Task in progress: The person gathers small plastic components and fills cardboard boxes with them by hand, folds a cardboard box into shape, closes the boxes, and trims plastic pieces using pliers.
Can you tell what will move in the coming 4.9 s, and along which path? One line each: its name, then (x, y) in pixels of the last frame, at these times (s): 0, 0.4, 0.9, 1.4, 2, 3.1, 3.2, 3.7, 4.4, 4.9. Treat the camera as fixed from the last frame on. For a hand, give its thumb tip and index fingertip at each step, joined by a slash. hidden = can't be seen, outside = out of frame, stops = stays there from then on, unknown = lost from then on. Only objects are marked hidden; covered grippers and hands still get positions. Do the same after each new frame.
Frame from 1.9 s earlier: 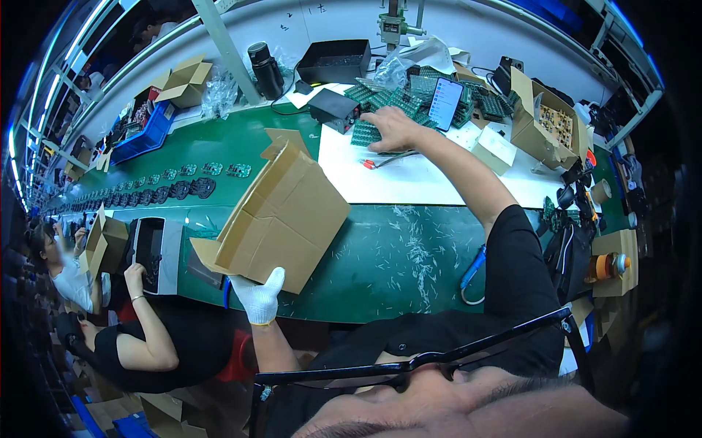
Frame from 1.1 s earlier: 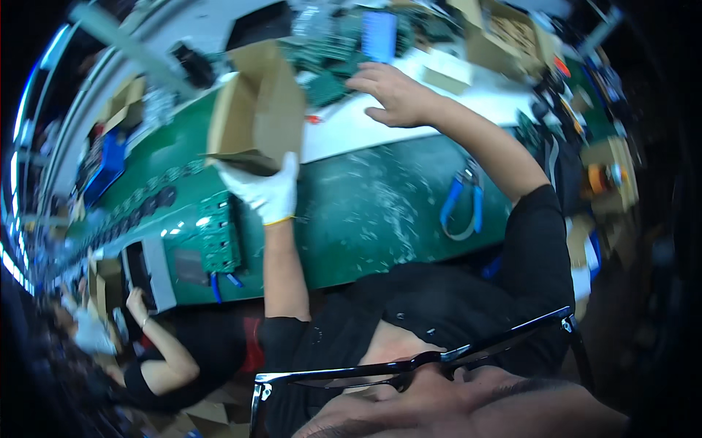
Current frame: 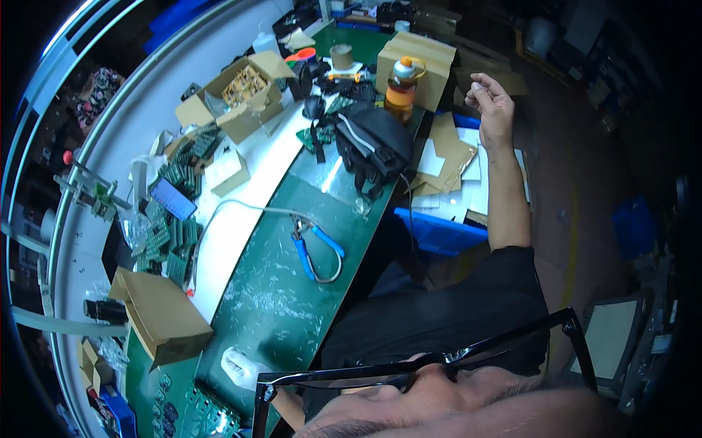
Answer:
taped cardboard box of plastic parts: (417, 68) (417, 68) (416, 68) (418, 70) (425, 69) (476, 98) (489, 97) (474, 62) (272, 278) (271, 307)
light-blue nippers with hose: (314, 245) (314, 245) (314, 245) (314, 245) (314, 245) (314, 245) (313, 243) (321, 232) (323, 227) (324, 224)
left hand: (234, 352)/(230, 349) (238, 337)/(223, 331) (248, 334)/(232, 328) (255, 318)/(240, 313) (261, 310)/(247, 306) (302, 257)/(284, 250) (307, 253)/(287, 248) (314, 245)/(292, 229) (263, 393)/(259, 394) (250, 431)/outside
right hand: (471, 84)/(467, 76) (451, 72)/(464, 58) (420, 70)/(435, 51) (422, 86)/(434, 59) (436, 87)/(438, 55) (492, 105)/(498, 78) (505, 106)/(513, 80) (518, 87)/(525, 41) (317, 279)/(258, 247) (316, 301)/(259, 289)

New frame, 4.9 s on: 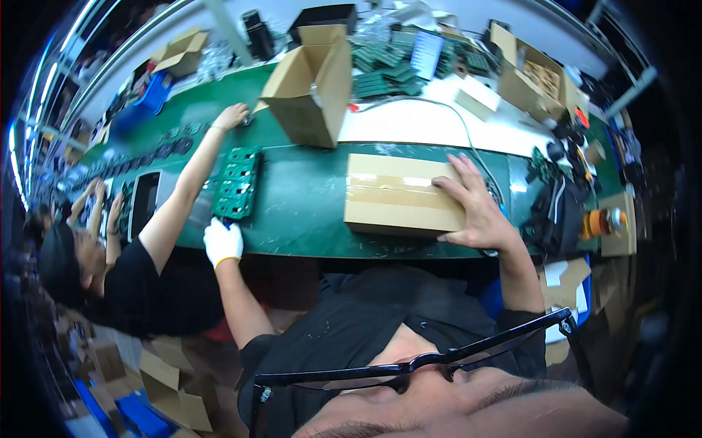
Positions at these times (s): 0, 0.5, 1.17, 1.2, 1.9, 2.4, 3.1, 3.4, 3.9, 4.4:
taped cardboard box of plastic parts: (404, 195) (411, 195) (414, 203) (415, 203) (416, 203) (404, 193) (412, 183) (397, 189) (393, 205) (384, 195)
small dark-blue cutting pliers: (225, 222) (239, 238) (415, 152) (417, 152) (422, 155) (316, 168) (352, 167) (370, 141) (362, 142) (261, 256)
left hand: (234, 223)/(218, 225) (246, 244)/(239, 242) (444, 184)/(441, 179) (445, 184)/(442, 178) (446, 184)/(449, 176) (358, 185)/(353, 182) (349, 174)/(344, 164) (361, 145)/(355, 141) (394, 168)/(390, 161) (310, 286)/(304, 279)
right hand: (445, 238)/(438, 181) (438, 240)/(467, 164) (428, 230)/(459, 162) (428, 230)/(458, 162) (430, 231)/(459, 163) (432, 231)/(460, 164) (407, 243)/(465, 199) (404, 274)/(406, 240) (430, 170)/(422, 152) (432, 168)/(423, 150)

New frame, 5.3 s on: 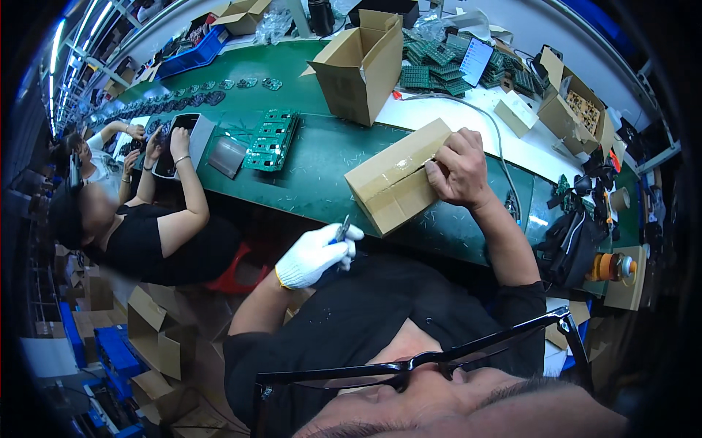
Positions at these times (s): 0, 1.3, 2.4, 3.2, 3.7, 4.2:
small dark-blue cutting pliers: (342, 233) (350, 190) (367, 180) (411, 170) (418, 176) (425, 182)
left hand: (347, 249)/(357, 236) (343, 203)/(331, 200) (351, 197)/(346, 192) (399, 180)/(392, 172) (416, 193)/(409, 189) (417, 198)/(419, 183)
right hand: (427, 165)/(439, 159) (427, 157)/(428, 155) (418, 159)/(407, 142) (414, 149)/(409, 141) (415, 146)/(409, 140) (406, 134)/(404, 129)

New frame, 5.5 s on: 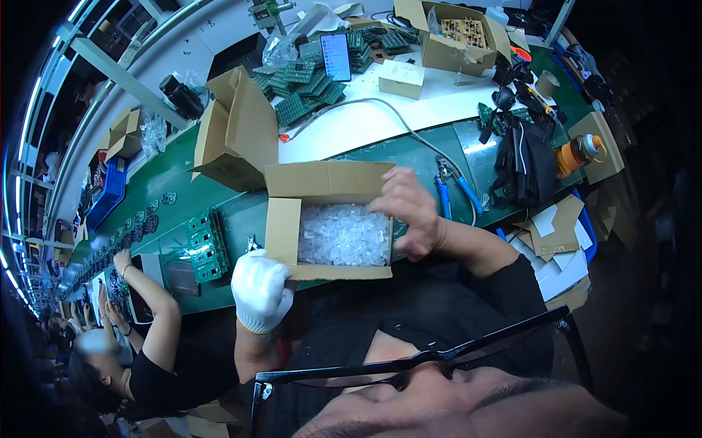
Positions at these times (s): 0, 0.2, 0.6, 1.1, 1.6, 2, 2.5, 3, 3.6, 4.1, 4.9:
taped cardboard box of plastic parts: (331, 222) (334, 223) (334, 234) (325, 236) (394, 173) (479, 137) (541, 159) (544, 177) (518, 161) (518, 161) (545, 180)
pile of small clear plastic parts: (344, 235) (343, 232) (345, 233) (337, 238) (401, 170) hidden hidden hidden hidden hidden hidden
left hand: (292, 281)/(286, 270) (290, 289)/(268, 277) (287, 274)/(258, 233) (277, 268)/(275, 244) (333, 264)/(305, 238) (430, 256)/(428, 217) (332, 191)/(299, 178) (376, 207)/(349, 175) (356, 193)/(328, 170) (355, 177)/(339, 171) (393, 142)/(413, 146)
right hand: (390, 251)/(374, 209) (397, 237)/(397, 207) (400, 230)/(407, 182) (379, 285)/(371, 210) (435, 205)/(446, 142) (525, 187)/(552, 141) (580, 212)/(586, 186) (580, 229)/(593, 200) (561, 212)/(570, 175) (562, 211)/(572, 171) (572, 232)/(597, 195)

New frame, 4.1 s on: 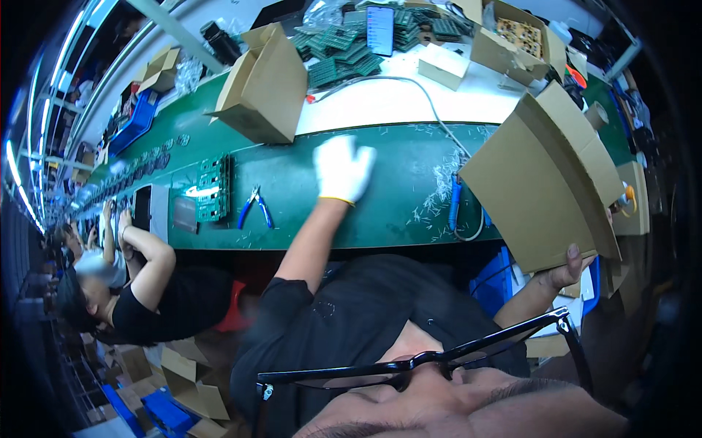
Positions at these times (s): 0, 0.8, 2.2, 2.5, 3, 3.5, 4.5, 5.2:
taped cardboard box of plastic parts: (541, 181) (564, 210) (368, 114) (367, 116) (367, 113) (368, 106) stops
pile of small clear plastic parts: hidden hidden (379, 105) (379, 115) (377, 123) hidden hidden hidden
left hand: (369, 153)/(354, 143) (414, 125)/(434, 135) (301, 98)/(330, 97) (300, 111)/(318, 103) (318, 120)/(323, 111) (330, 127)/(326, 116) (331, 143)/(310, 119) (327, 122)/(332, 120)
right hand: (573, 250)/(596, 210) (576, 276)/(614, 246) (429, 126)/(421, 81) (431, 138)/(416, 96) (395, 157)/(406, 97) (385, 128)/(394, 104) (393, 137)/(409, 109) (410, 111)/(415, 93)

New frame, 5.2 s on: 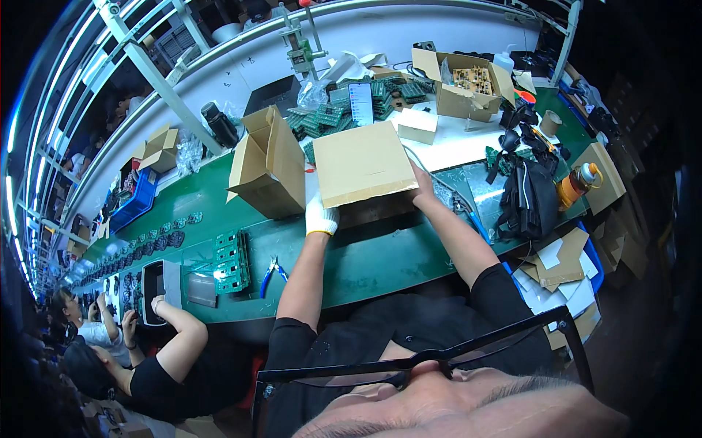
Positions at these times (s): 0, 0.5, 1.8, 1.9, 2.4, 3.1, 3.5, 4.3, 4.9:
taped cardboard box of plastic parts: (364, 170) (369, 173) (361, 168) (361, 169) (378, 173) (381, 175) (386, 167) (371, 166) (367, 156)
left hand: (332, 193)/(335, 190) (332, 196)/(335, 185) (321, 192)/(320, 183) (315, 193)/(319, 184) (324, 196)/(325, 185) (335, 199)/(339, 188) (342, 192)/(345, 181) (336, 196)/(336, 183) (334, 196)/(334, 183)
right hand: (400, 171)/(401, 155) (396, 179)/(404, 165) (397, 176)/(402, 162) (400, 176)/(405, 163) (404, 189)/(411, 181) (409, 179)/(418, 164) (409, 185)/(421, 168) (401, 175)/(407, 157) (394, 166)/(405, 146)

